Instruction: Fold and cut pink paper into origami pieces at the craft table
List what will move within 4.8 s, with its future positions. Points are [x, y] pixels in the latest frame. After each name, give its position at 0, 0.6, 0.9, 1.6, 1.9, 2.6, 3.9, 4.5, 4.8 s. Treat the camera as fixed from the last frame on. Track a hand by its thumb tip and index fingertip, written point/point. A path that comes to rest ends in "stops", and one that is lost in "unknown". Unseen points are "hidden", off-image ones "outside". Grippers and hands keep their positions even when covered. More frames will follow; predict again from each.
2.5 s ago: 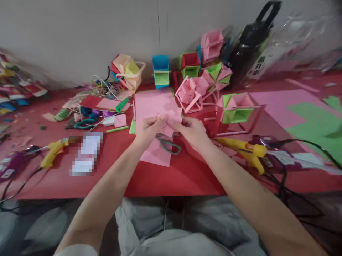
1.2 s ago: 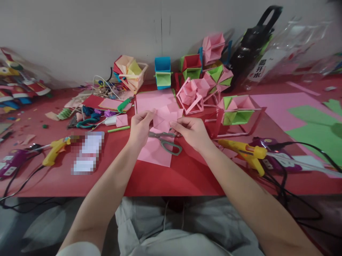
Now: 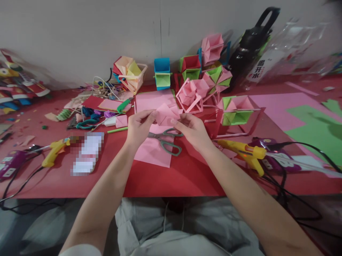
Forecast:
folded pink origami piece: [168, 115] [168, 112] [173, 116] [173, 119] [171, 119] [168, 124] [171, 121] stops
left hand: [157, 112]/[160, 116] [157, 115]/[158, 114] [162, 120]/[166, 117] [168, 121]/[161, 116] [171, 125]/[164, 117] [172, 126]/[166, 122] [172, 123]/[162, 117] [170, 126]/[162, 116] [169, 126]/[162, 117]
right hand: [171, 122]/[176, 120] [176, 115]/[180, 121] [189, 102]/[174, 122] [176, 117]/[176, 122] [176, 116]/[176, 123] [175, 118]/[180, 130] [170, 123]/[175, 128] [172, 122]/[179, 128] [172, 121]/[179, 129]

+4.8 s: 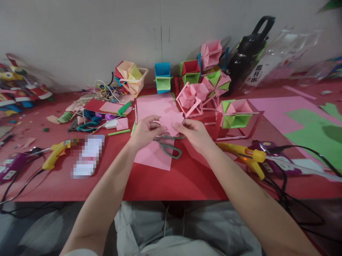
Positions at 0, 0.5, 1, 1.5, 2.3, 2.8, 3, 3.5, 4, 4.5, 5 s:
folded pink origami piece: [172, 124] [171, 124] [174, 125] [173, 122] [171, 125] [170, 126] [168, 126] [168, 124] [171, 117] [168, 121] [168, 125]
left hand: [169, 129]/[163, 120] [170, 126]/[166, 122] [166, 122]/[164, 119] [168, 126]/[163, 114] [169, 129]/[159, 130] [163, 119]/[159, 128] [160, 119]/[158, 126] [162, 121]/[158, 125] [172, 124]/[167, 127] [175, 131]/[173, 136] [174, 128]/[167, 129]
right hand: [172, 124]/[179, 132] [171, 127]/[176, 131] [169, 129]/[171, 128] [170, 128]/[173, 130] unknown

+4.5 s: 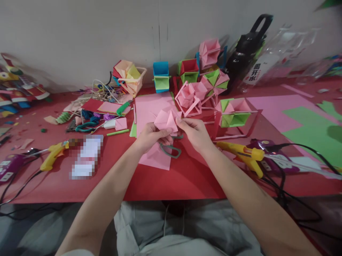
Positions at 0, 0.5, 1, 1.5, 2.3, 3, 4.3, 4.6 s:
folded pink origami piece: [167, 121] [167, 124] [167, 120] [168, 123] [167, 126] [167, 125] [168, 129] [168, 133]
left hand: [174, 130]/[171, 136] [173, 127]/[166, 128] unknown
right hand: [175, 119]/[180, 133] [174, 122]/[180, 133] [168, 127]/[171, 130] [169, 126]/[178, 135] [171, 124]/[175, 130] [171, 126]/[171, 115] [171, 126]/[172, 126] [170, 129]/[170, 129]

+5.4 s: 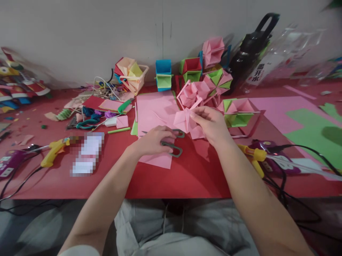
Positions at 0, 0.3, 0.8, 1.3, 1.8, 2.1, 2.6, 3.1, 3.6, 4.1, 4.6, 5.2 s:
folded pink origami piece: [184, 120] [181, 122] [179, 125] [169, 142] stops
gray-handled scissors: [167, 141] [167, 142] [149, 126] [136, 128] stops
left hand: [172, 150]/[176, 143] [169, 144]/[174, 140] [153, 128]/[158, 121] [160, 131]/[163, 128] [164, 139]/[164, 141] [161, 140]/[163, 143] [160, 144]/[164, 146] [163, 141]/[165, 143] [163, 138]/[162, 136] [165, 138]/[162, 136] [164, 140]/[166, 140] [160, 142]/[164, 145]
right hand: [188, 115]/[191, 113] [185, 116]/[188, 114] [183, 119]/[184, 118] [171, 138]/[170, 137] [172, 140]/[170, 140] [173, 141]/[172, 144] [176, 145]/[172, 148] [176, 142]/[172, 144] [177, 142]/[171, 143] [172, 140]/[170, 139] [179, 143]/[172, 147] [181, 146]/[172, 146]

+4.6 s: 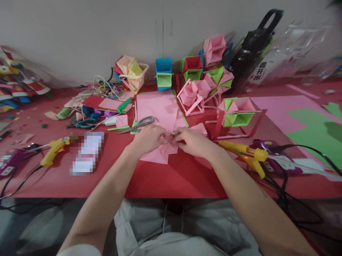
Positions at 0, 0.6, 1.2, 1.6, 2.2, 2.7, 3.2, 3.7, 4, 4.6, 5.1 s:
folded pink origami piece: [168, 144] [168, 144] [168, 144] [168, 144] [169, 132] [169, 140] [168, 138] [168, 141] [170, 141] [169, 138] [169, 138]
left hand: [164, 140]/[165, 140] [159, 142]/[164, 144] [166, 140]/[165, 137] [165, 141]/[164, 138] [165, 132]/[166, 133] [164, 143]/[164, 145] [164, 140]/[164, 142] [161, 144]/[164, 145] [165, 145]/[168, 144] [163, 139]/[168, 143] [164, 140]/[167, 142]
right hand: [178, 142]/[172, 146] [180, 146]/[171, 145] [172, 142]/[171, 136] [171, 143]/[173, 139] [174, 131]/[172, 135] [172, 143]/[168, 145] [172, 140]/[169, 142] [172, 147]/[172, 146] [172, 146]/[172, 144] [174, 140]/[171, 141] [173, 141]/[171, 141]

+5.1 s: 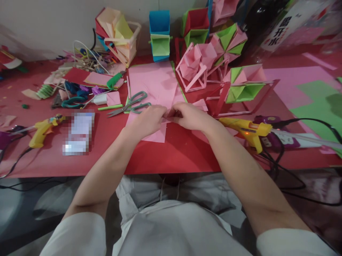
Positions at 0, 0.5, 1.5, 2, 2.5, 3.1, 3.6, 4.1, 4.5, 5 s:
folded pink origami piece: [167, 116] [168, 116] [167, 116] [168, 116] [170, 116] [171, 112] [171, 102] stops
left hand: [161, 118]/[165, 120] [162, 118]/[163, 119] [161, 119]/[160, 119] [161, 119]/[162, 120] [165, 121]/[166, 121] [170, 114]/[164, 120] [163, 104]/[167, 106] [163, 111]/[166, 107] [161, 108]/[160, 111] [160, 106]/[156, 108]
right hand: [171, 119]/[169, 120] [169, 119]/[170, 119] [174, 119]/[172, 116] [173, 121]/[172, 117] [177, 112]/[171, 113] [177, 106]/[175, 105] [170, 104]/[180, 115] [171, 108]/[177, 116] [171, 107]/[178, 115] [174, 106]/[183, 113]

